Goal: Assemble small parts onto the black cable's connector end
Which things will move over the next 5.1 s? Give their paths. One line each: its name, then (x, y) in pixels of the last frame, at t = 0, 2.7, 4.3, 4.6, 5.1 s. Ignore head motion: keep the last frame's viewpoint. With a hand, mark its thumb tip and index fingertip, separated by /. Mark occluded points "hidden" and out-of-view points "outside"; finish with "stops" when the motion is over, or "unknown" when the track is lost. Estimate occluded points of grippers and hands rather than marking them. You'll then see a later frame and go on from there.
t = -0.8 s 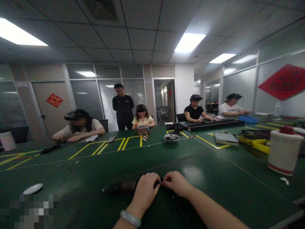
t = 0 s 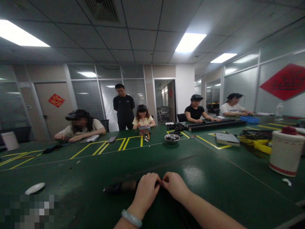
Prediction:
black cable with cylindrical connector end: (130, 186) hidden (169, 198) (131, 188) (128, 183)
left hand: (157, 185)/(160, 184) (161, 193)/(165, 185) (153, 173)/(156, 167) (151, 174)/(153, 169) (148, 175)/(145, 169)

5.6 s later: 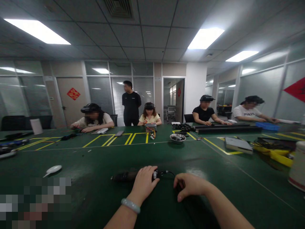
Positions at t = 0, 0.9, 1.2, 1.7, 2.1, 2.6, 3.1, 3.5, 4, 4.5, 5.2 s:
left hand: (158, 179)/(157, 168) (158, 181)/(158, 170) (160, 181)/(161, 171) (161, 179)/(162, 176) (163, 181)/(162, 178) stops
right hand: (180, 202)/(176, 188) (179, 190)/(182, 185) (177, 195)/(173, 184) (169, 171)/(168, 169) (169, 186)/(168, 183) (169, 186)/(170, 186) (170, 181)/(170, 181) (169, 181)/(169, 180) (167, 183)/(166, 182) stops

